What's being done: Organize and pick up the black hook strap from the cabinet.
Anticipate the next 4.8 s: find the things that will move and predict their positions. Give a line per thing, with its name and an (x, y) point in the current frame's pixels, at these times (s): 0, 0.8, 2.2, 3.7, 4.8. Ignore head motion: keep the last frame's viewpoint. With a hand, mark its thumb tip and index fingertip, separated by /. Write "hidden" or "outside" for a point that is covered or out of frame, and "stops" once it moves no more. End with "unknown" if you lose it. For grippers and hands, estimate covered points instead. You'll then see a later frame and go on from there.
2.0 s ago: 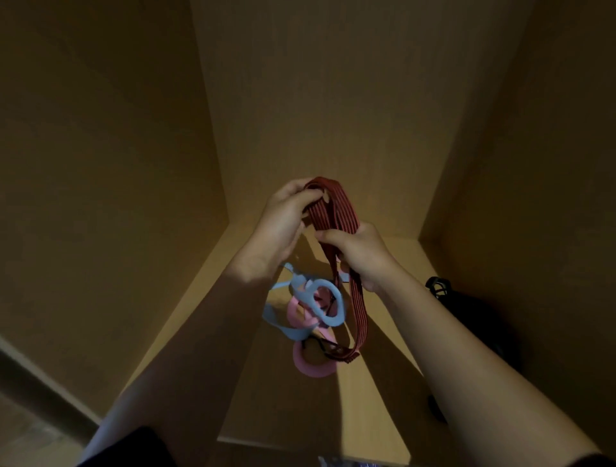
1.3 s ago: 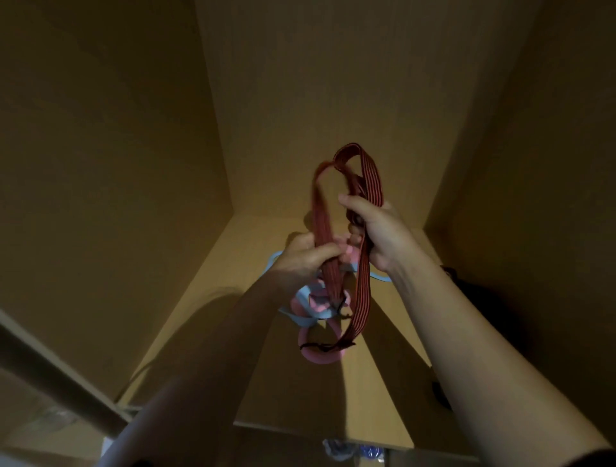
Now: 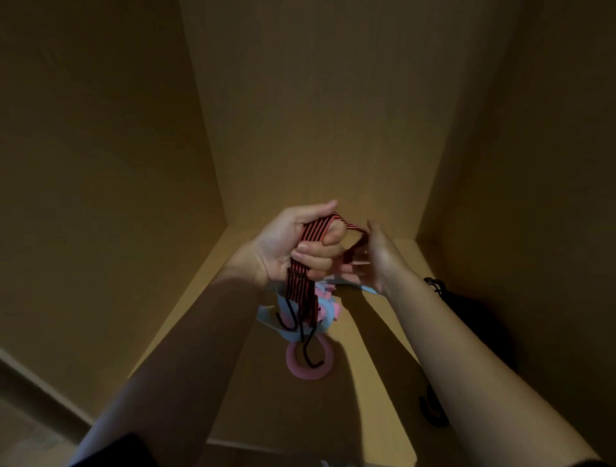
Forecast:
red striped bungee strap: (310, 255) (320, 207) (267, 259) (188, 317) (165, 319)
blue figure-eight resistance bands: (294, 316) (294, 316) (294, 316) (294, 316) (239, 288)
left hand: (348, 208)/(334, 239) (309, 223)/(310, 234) (276, 235)/(280, 240) (252, 289)/(256, 287) (208, 316)/(214, 313)
right hand: (365, 220)/(345, 241) (337, 210)/(335, 210) (265, 284)/(265, 291) (261, 306)/(257, 318) (268, 326)/(276, 322)

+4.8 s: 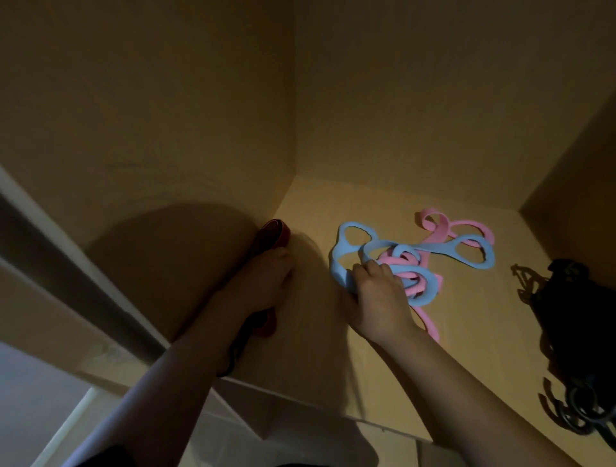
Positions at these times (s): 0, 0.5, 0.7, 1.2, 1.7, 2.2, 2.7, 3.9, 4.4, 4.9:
red striped bungee strap: (258, 274) (326, 252) stops
blue figure-eight resistance bands: (390, 256) (391, 251) (380, 261) (402, 271) (397, 278) (386, 262) (439, 153) (473, 96) (466, 133) (464, 135)
left hand: (286, 273)/(291, 270) (349, 272)/(357, 267) (359, 278)/(361, 275) (381, 321)/(384, 300) (360, 246)/(340, 230) (384, 215)/(389, 226) (462, 24)/(488, 5) outside outside (524, 118)/(537, 105)
right hand: (351, 292)/(360, 289) (376, 270)/(384, 270) (383, 273)/(391, 258) (422, 253)/(424, 236) (442, 282)/(411, 259) (441, 251)/(429, 221) (532, 45)/(536, 88) outside (535, 3)/(507, 32) (550, 37)/(505, 64)

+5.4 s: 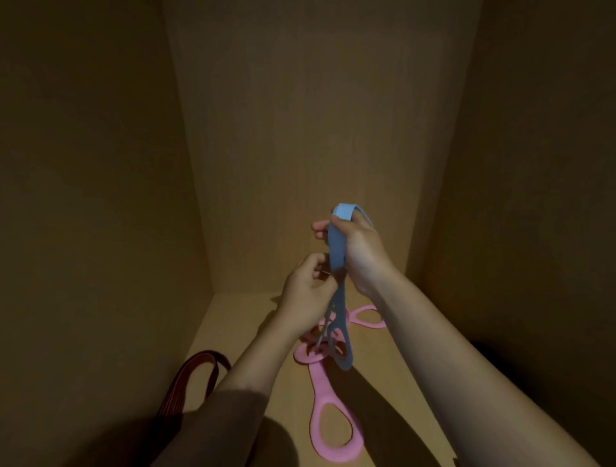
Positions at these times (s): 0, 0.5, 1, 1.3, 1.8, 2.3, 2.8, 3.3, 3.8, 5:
blue figure-eight resistance bands: (337, 258) (331, 263) (344, 272) (356, 278) (348, 282) (340, 285) (335, 283) (335, 335) (345, 346) (406, 416)
left hand: (341, 270)/(343, 265) (335, 266)/(326, 267) (331, 277)/(335, 287) (337, 275)/(339, 286) (351, 290)/(324, 270) (341, 301)/(327, 275) (335, 277)/(337, 275) (339, 262)/(343, 270) (337, 259)/(353, 266) (397, 358)/(379, 341)
right hand: (332, 216)/(325, 216) (337, 226)/(331, 222) (352, 218)/(345, 210) (359, 222)/(352, 216) (355, 219)/(350, 210) (352, 220)/(348, 212) (350, 231)/(347, 225) (351, 285)/(343, 278) (344, 322)/(343, 328) (411, 414)/(416, 420)

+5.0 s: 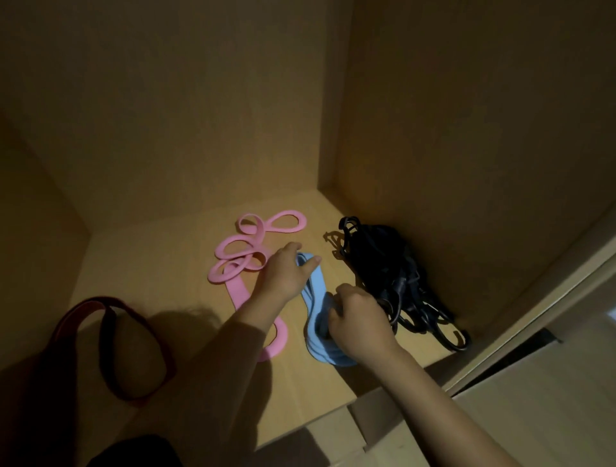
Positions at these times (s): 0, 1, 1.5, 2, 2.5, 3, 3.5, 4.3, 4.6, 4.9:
blue figure-eight resistance bands: (319, 310) (303, 321) stops
pink figure-eight resistance bands: (243, 270) (254, 281) (247, 281) (233, 283) (216, 246) (218, 150) (199, 122) (194, 131) (210, 158) (202, 162)
left hand: (318, 255)/(300, 243) (237, 266)/(243, 259) (221, 278)/(226, 280) (198, 245)/(210, 249) (154, 120)/(183, 136) outside outside outside outside outside/(172, 62)
right hand: (333, 300)/(338, 304) (256, 269)/(248, 253) (256, 268)/(250, 265) (239, 295)/(240, 292) (207, 182)/(209, 192) (191, 42)/(195, 64) outside/(170, 14) (166, 104)/(175, 103) (166, 136)/(174, 120) (165, 107)/(162, 96)

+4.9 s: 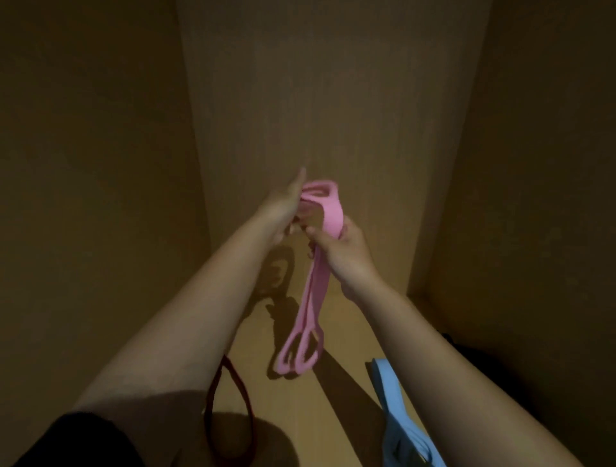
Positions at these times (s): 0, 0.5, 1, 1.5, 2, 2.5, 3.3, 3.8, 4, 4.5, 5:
pink figure-eight resistance bands: (320, 265) (331, 297) (336, 284) (336, 279) (332, 279) (318, 318) (328, 363) (323, 395) (336, 408) (328, 393) (328, 393)
black hook strap bundle: (486, 371) (486, 371) (486, 371) (486, 371) (486, 371) (486, 371) (486, 371) (486, 371) (486, 371) (491, 387) (483, 381)
left hand: (302, 164)/(317, 201) (352, 281)/(327, 262) (344, 280)/(343, 268) (335, 269)/(336, 265) (344, 279)/(333, 266) (342, 258)/(341, 266) (331, 303)/(331, 307) (326, 349)/(308, 354) (344, 340)/(334, 339) (473, 404)/(453, 386) (462, 398)/(455, 389)
right hand: (309, 229)/(309, 223) (321, 235)/(327, 241) (338, 241)/(339, 241) (342, 237)/(339, 237) (344, 237)/(345, 234) (350, 284)/(346, 283) (315, 359)/(311, 358) (325, 382)/(337, 390) (363, 372)/(371, 374) (484, 409)/(536, 398) (449, 408)/(499, 397)

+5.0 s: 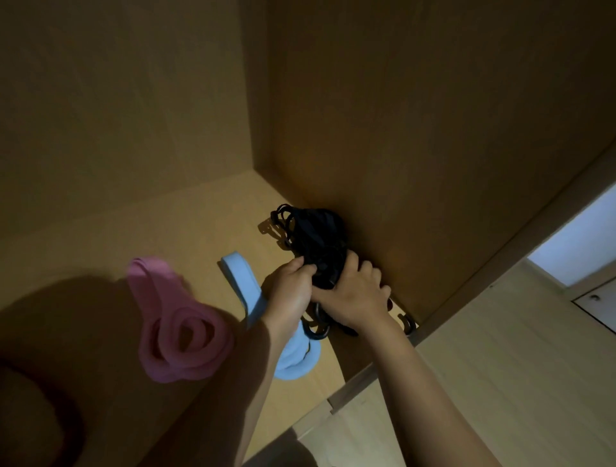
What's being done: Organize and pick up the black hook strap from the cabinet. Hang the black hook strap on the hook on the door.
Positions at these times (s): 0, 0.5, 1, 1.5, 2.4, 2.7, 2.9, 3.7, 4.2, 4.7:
black hook strap bundle: (325, 258) (323, 255) (387, 295) outside outside outside outside outside outside outside
left hand: (315, 263)/(311, 254) (319, 262)/(314, 255) (369, 255)/(362, 257) (602, 418)/(607, 406) outside outside outside outside outside outside
right hand: (305, 278)/(346, 247) (320, 273)/(338, 248) (364, 302)/(371, 277) outside/(561, 391) outside outside outside outside outside outside

